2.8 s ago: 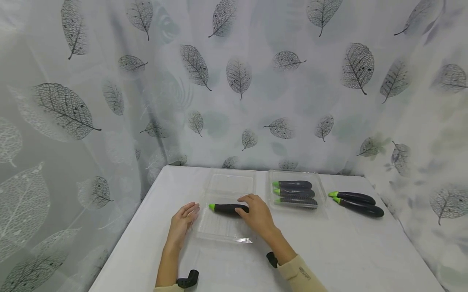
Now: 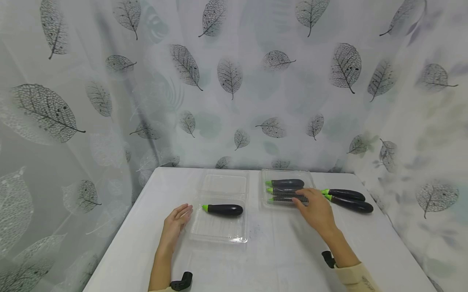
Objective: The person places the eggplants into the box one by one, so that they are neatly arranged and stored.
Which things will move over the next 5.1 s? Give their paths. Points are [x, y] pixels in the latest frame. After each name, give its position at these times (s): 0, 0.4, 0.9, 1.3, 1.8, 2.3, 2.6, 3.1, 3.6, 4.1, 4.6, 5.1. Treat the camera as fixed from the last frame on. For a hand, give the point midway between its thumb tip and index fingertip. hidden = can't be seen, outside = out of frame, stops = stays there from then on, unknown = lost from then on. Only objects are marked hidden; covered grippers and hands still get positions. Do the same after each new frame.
right hand: [297, 197] [308, 197] [322, 196] [331, 196] [344, 200] [351, 203] [354, 205] [354, 205] [355, 205] [357, 203] [358, 201] [355, 200]

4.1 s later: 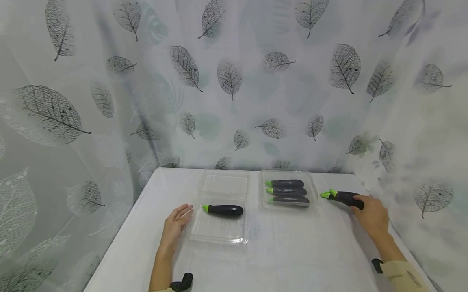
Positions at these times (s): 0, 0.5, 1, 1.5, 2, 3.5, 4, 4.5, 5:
dark purple eggplant with green stem: [354, 202] [356, 200] [354, 199] [350, 198] [344, 196] [323, 198] [312, 199] [299, 202] [288, 204]
right hand: [356, 203] [357, 201] [354, 200] [350, 198] [346, 196] [323, 198] [313, 200] [302, 204] [292, 204]

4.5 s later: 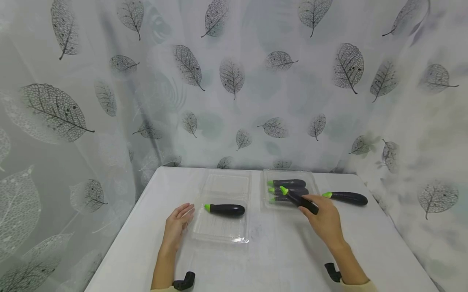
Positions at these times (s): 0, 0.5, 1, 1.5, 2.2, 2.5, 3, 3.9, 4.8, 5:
dark purple eggplant with green stem: [303, 202] [292, 202] [282, 204] [273, 203] [258, 203] [252, 205] [242, 207] [229, 210] [224, 215] [224, 216]
right hand: [304, 203] [294, 204] [284, 205] [275, 205] [261, 205] [254, 206] [244, 208] [231, 211] [223, 215] [223, 216]

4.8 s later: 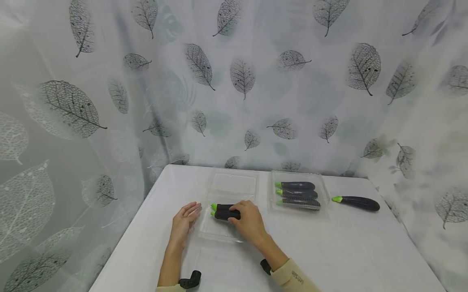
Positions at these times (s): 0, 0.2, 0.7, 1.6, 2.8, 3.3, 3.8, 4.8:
right hand: [231, 215] [230, 216] [231, 218] [236, 212] [275, 202] [290, 202] [305, 199] [333, 192]

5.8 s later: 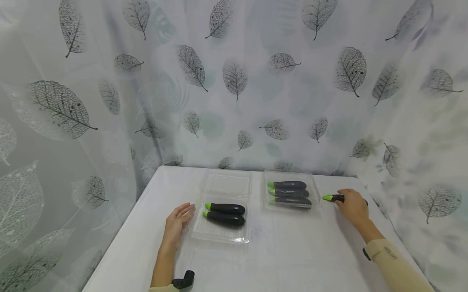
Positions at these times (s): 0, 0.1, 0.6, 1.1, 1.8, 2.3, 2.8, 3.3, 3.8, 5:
dark purple eggplant with green stem: [342, 198] [343, 198] [343, 199] [346, 196] [349, 191] [349, 188] [343, 185] [335, 183] [326, 184] [293, 191]
right hand: [340, 197] [341, 197] [344, 198] [347, 196] [349, 190] [349, 186] [340, 182] [333, 181] [324, 182] [292, 190]

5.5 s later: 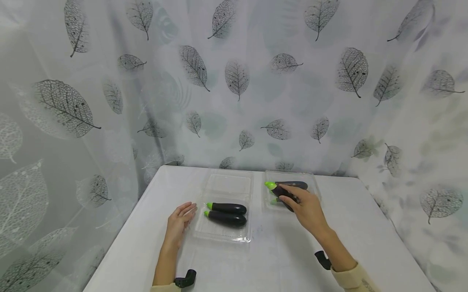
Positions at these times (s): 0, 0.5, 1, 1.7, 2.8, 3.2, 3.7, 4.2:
dark purple eggplant with green stem: [284, 195] [275, 199] [267, 202] [253, 203] [227, 217] [223, 224] [220, 229] [221, 229]
right hand: [283, 192] [274, 195] [265, 198] [252, 198] [225, 213] [221, 221] [219, 228] [219, 227]

